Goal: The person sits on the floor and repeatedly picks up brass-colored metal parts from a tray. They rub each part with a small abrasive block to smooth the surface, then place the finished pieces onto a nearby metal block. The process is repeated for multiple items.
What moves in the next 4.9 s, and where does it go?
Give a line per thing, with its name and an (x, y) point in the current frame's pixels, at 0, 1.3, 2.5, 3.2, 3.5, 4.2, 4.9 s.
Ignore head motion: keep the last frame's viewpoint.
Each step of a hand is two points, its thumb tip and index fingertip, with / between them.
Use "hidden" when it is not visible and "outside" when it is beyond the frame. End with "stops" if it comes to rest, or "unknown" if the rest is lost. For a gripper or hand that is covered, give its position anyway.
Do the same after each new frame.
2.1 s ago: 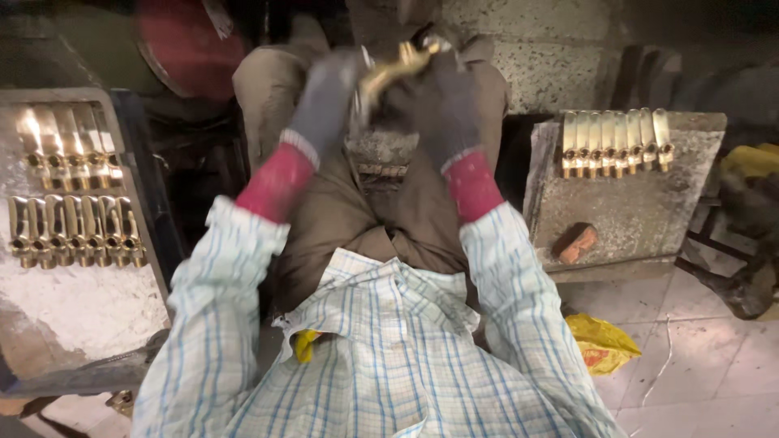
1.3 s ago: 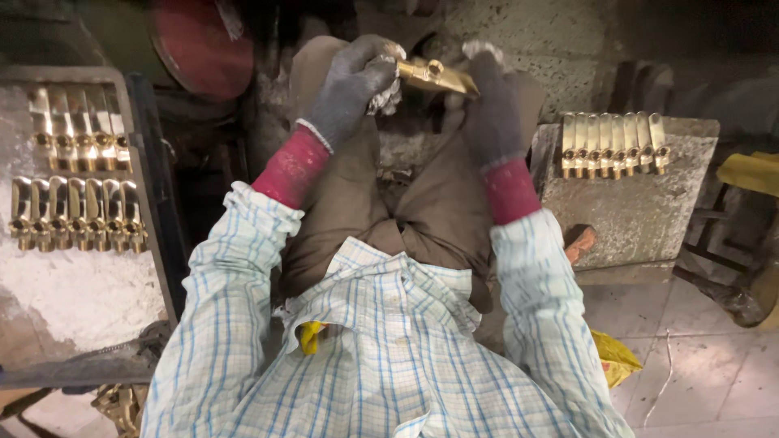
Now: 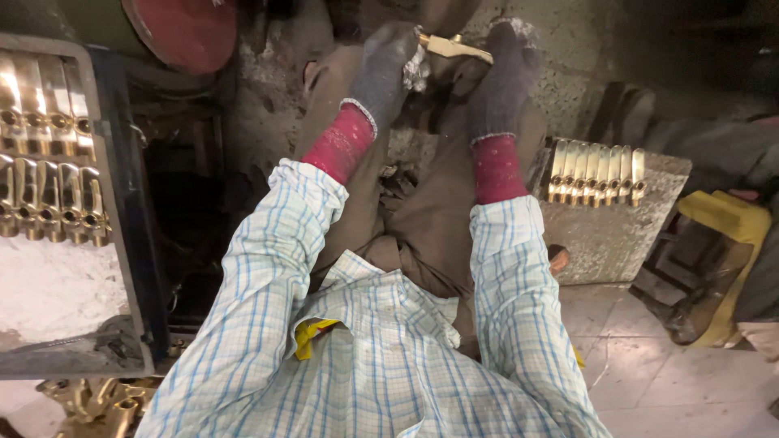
brass tap body: (453, 49) (445, 69) (439, 71) (414, 105) (427, 143) (440, 68) (443, 63)
left hand: (410, 33)/(421, 33) (414, 36)/(435, 50) (421, 36)/(432, 41) (392, 60)/(408, 56) (410, 100)/(426, 83) (403, 39)/(419, 42) (417, 62)/(416, 45)
right hand: (506, 33)/(499, 38) (443, 91)/(441, 100) (427, 102)/(421, 79) (405, 149)/(416, 149) (409, 197)/(419, 186) (449, 97)/(458, 82) (449, 77)/(459, 70)

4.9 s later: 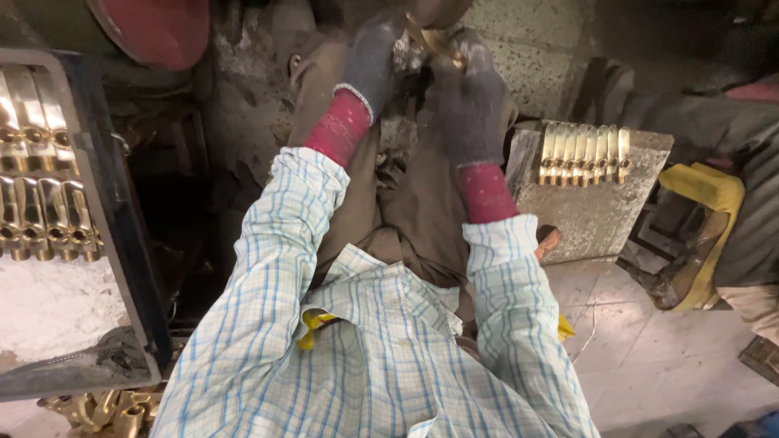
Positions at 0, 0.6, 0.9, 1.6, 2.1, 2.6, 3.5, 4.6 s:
brass tap body: (433, 43) (431, 41) (427, 40) (435, 49) (431, 39) (415, 27) (427, 103) (421, 19)
left hand: (406, 43)/(404, 24) (413, 41)/(410, 17) (403, 18)/(409, 15) (416, 36)/(420, 34) (397, 20)/(407, 22) (390, 13)/(394, 19) (377, 97)/(388, 69) (377, 9)/(386, 20)
right hand: (442, 55)/(452, 49) (440, 68)/(435, 54) (431, 70)/(431, 49) (449, 64)/(435, 55) (439, 46)/(436, 32) (435, 33)/(427, 48) (465, 127)/(479, 110) (457, 18)/(449, 31)

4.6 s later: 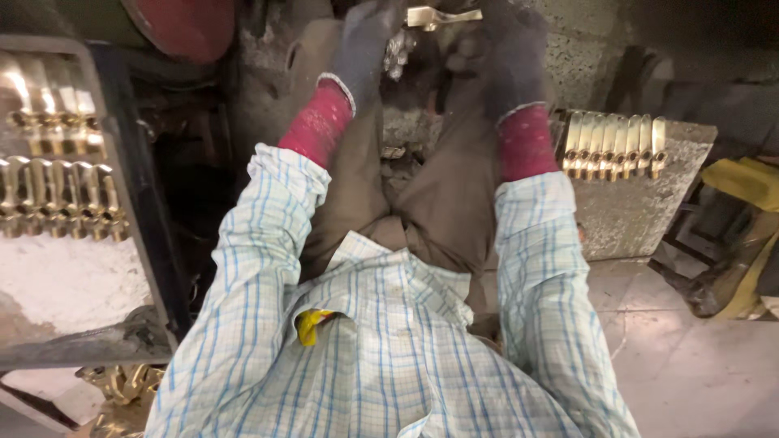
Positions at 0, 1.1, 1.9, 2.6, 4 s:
brass tap body: (438, 17) (429, 29) (439, 24) (449, 116) (452, 32)
left hand: (393, 8)/(403, 19) (401, 17)/(405, 19) (395, 10)/outside (391, 138)/(395, 119) (427, 24)/(429, 9)
right hand: (475, 16)/(468, 29) (437, 48)/(460, 43) (454, 41)/(470, 14) (420, 143)/(422, 131) (432, 42)/(438, 61)

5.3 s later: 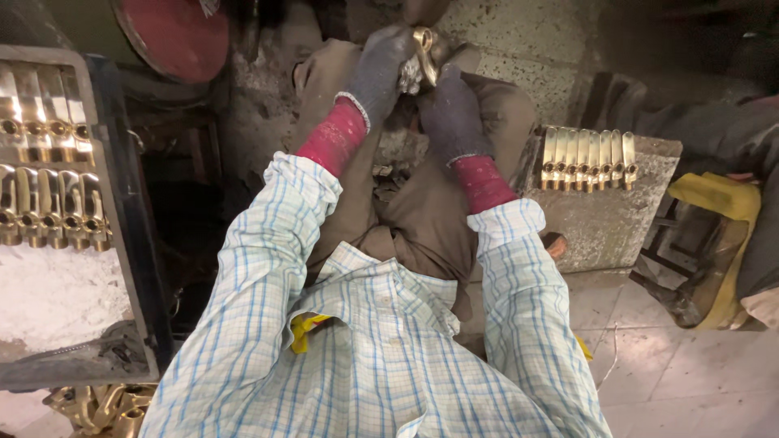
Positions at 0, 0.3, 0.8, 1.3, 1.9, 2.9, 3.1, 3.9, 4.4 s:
brass tap body: (425, 55) (422, 60) (421, 61) (414, 43) (409, 114) (420, 121) (419, 72) (421, 56) (417, 52)
left hand: (410, 38)/(422, 41) (409, 34)/(426, 44) (405, 24)/(421, 38) (400, 22)/(411, 32) (394, 73)/(417, 78) (405, 79)/(422, 78) (397, 47)/(409, 42) (398, 34)/(411, 34) (388, 35)/(400, 25)
right hand: (423, 95)/(440, 80) (417, 104)/(432, 85) (414, 113)/(420, 123) (422, 70)/(416, 66) (389, 171)/(396, 157) (407, 169)/(396, 149) (398, 125)/(400, 130) (403, 83)/(402, 89) (414, 67)/(400, 71)

